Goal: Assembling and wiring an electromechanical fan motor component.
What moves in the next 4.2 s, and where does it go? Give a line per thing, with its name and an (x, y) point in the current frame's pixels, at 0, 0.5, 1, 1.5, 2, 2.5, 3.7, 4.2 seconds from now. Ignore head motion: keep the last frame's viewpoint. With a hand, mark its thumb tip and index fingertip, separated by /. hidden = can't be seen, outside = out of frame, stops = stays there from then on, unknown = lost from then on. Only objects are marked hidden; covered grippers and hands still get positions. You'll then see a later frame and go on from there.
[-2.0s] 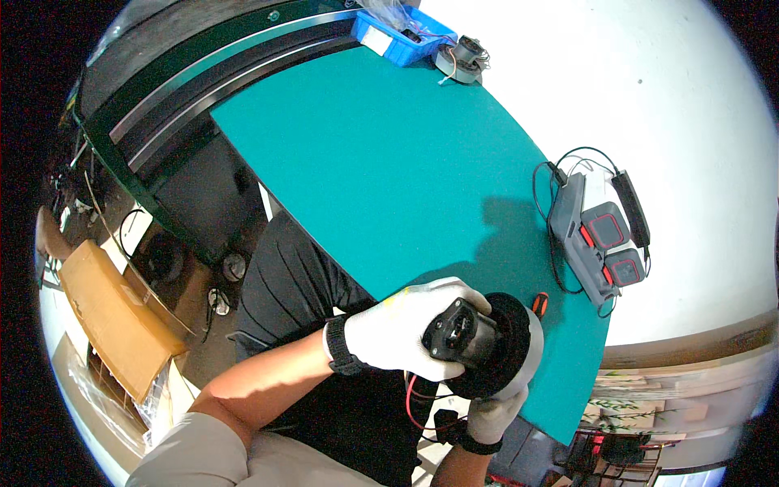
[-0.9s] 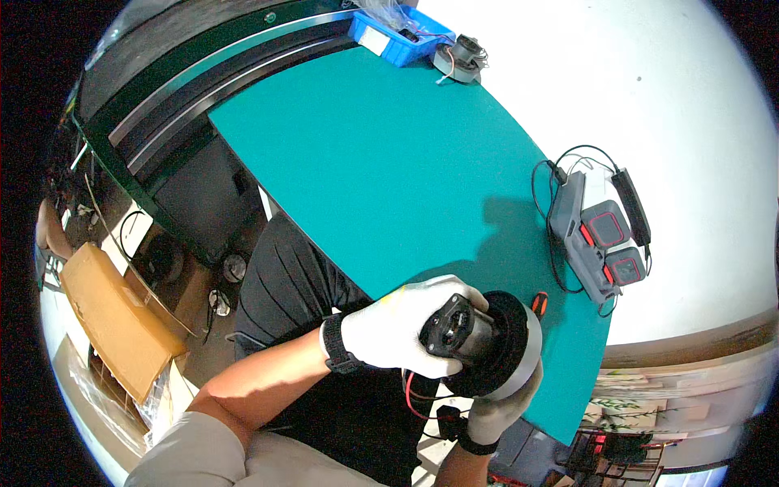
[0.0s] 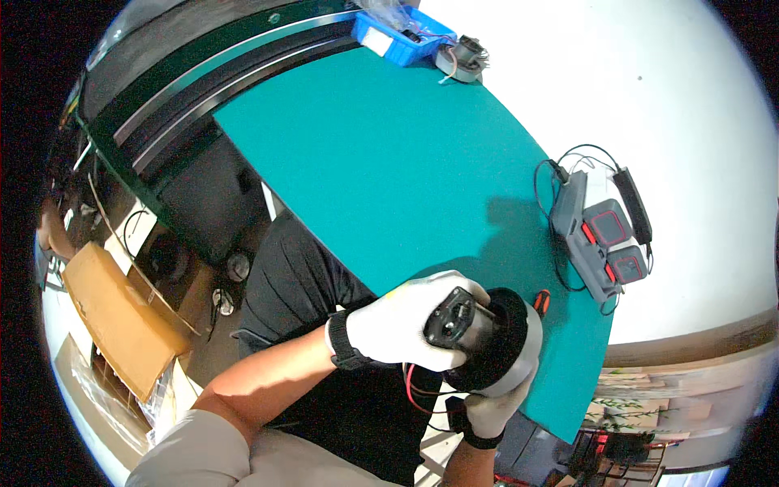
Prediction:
fan motor with silver housing and wires: (489, 338) (490, 338) (492, 336) (475, 328) (471, 296) (465, 283) (436, 305) (458, 319)
left hand: (459, 365)/(480, 303) (461, 365)/(481, 300) (464, 361)/(483, 300) (458, 356)/(465, 287) (446, 256)/(447, 243) (422, 229)/(437, 238) (393, 246)/(423, 252) (438, 275)/(451, 263)
right hand: (460, 396)/(529, 345) (472, 392)/(528, 345) (469, 372)/(530, 349) (441, 386)/(499, 332) (443, 368)/(499, 331) (450, 367)/(488, 335) (416, 376)/(501, 334) (414, 365)/(494, 332)

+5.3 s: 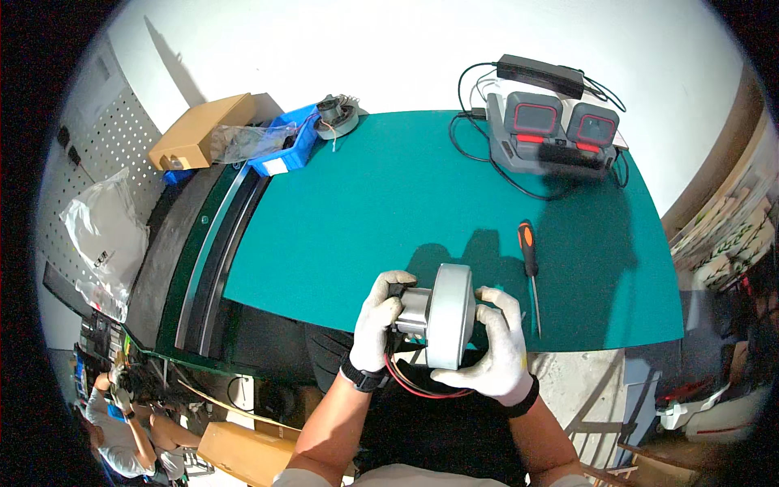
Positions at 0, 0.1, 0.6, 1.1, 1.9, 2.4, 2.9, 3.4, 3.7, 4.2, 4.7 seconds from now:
fan motor with silver housing and wires: (441, 315) (441, 316) (439, 317) (431, 314) hidden hidden (380, 306) (380, 311) (387, 317) (411, 318) (429, 316)
orange and black screwdriver: (531, 267) (531, 267) (531, 267) (531, 267) (531, 267) (531, 267) (526, 269) (601, 347) (529, 392) (492, 394) (548, 330)
left hand: (396, 300)/(411, 278) (398, 300)/(410, 279) (393, 302)/(407, 279) (379, 300)/(398, 277) unknown
right hand: (434, 371)/(474, 310) (434, 373)/(472, 311) (429, 373)/(472, 314) (424, 376)/(469, 310) (437, 369)/(446, 331) (452, 369)/(456, 350) (522, 313)/(539, 311) (538, 338)/(549, 324) (453, 353)/(452, 332) (443, 333)/(442, 319) (497, 322)/(476, 332)

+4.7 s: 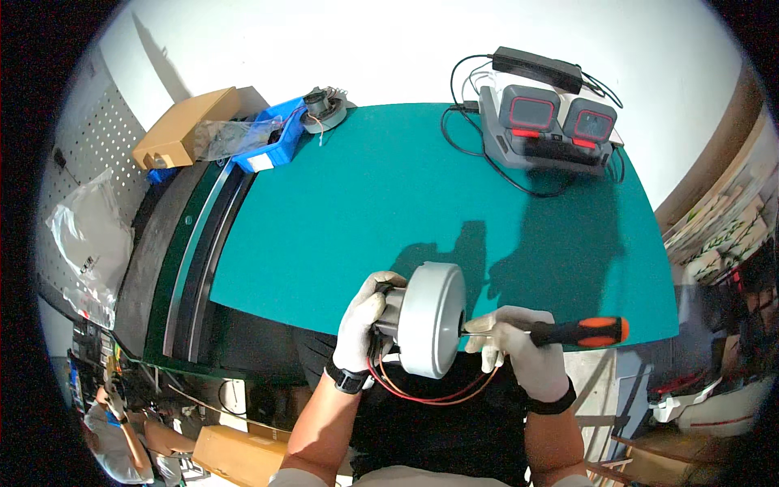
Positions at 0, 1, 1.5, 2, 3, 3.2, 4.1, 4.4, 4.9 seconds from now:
fan motor with silver housing and wires: (424, 319) (442, 313) (425, 315) (387, 311) (402, 322) (401, 325) (401, 316) stops
orange and black screwdriver: (548, 332) (550, 320) (535, 324) (499, 394) (521, 321) (522, 300) (526, 352) (536, 325) (556, 314)
left hand: (376, 296)/(400, 278) (394, 291)/(412, 275) (374, 286)/(400, 275) (337, 291)/(360, 288) (354, 289)/(383, 272) (356, 300)/(383, 275) (354, 285)/(381, 268) (351, 289)/(379, 269) (354, 283)/(382, 276)
right hand: (496, 326)/(473, 335) (511, 313)/(490, 326) (505, 310)/(478, 324) (442, 350)/(441, 336) (459, 318)/(457, 335) (460, 301)/(452, 329) (460, 326)/(454, 335) (476, 315)/(457, 329) (507, 300)/(488, 318)

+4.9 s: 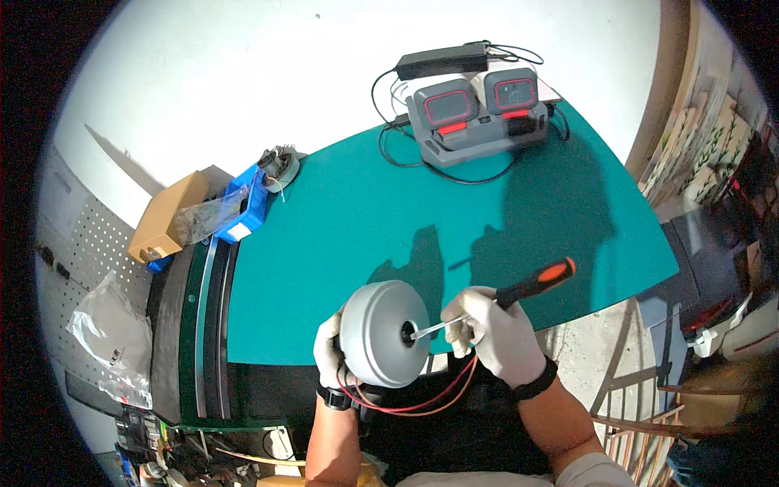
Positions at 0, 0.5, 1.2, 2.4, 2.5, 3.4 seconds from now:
fan motor with silver housing and wires: (383, 334) (369, 303) (382, 295) stops
orange and black screwdriver: (504, 297) (540, 304) (534, 248) (512, 231) stops
left hand: (332, 316)/(356, 303) (327, 293)/(335, 286) (387, 287)/(350, 265) (361, 366)/(381, 372) (374, 371)/(389, 369) (352, 366)/(361, 359)
right hand: (461, 296)/(447, 317) (527, 279)/(535, 261) (555, 271)/(556, 240) (400, 413)/(383, 382) (399, 415)/(380, 390) (491, 373)/(492, 360)

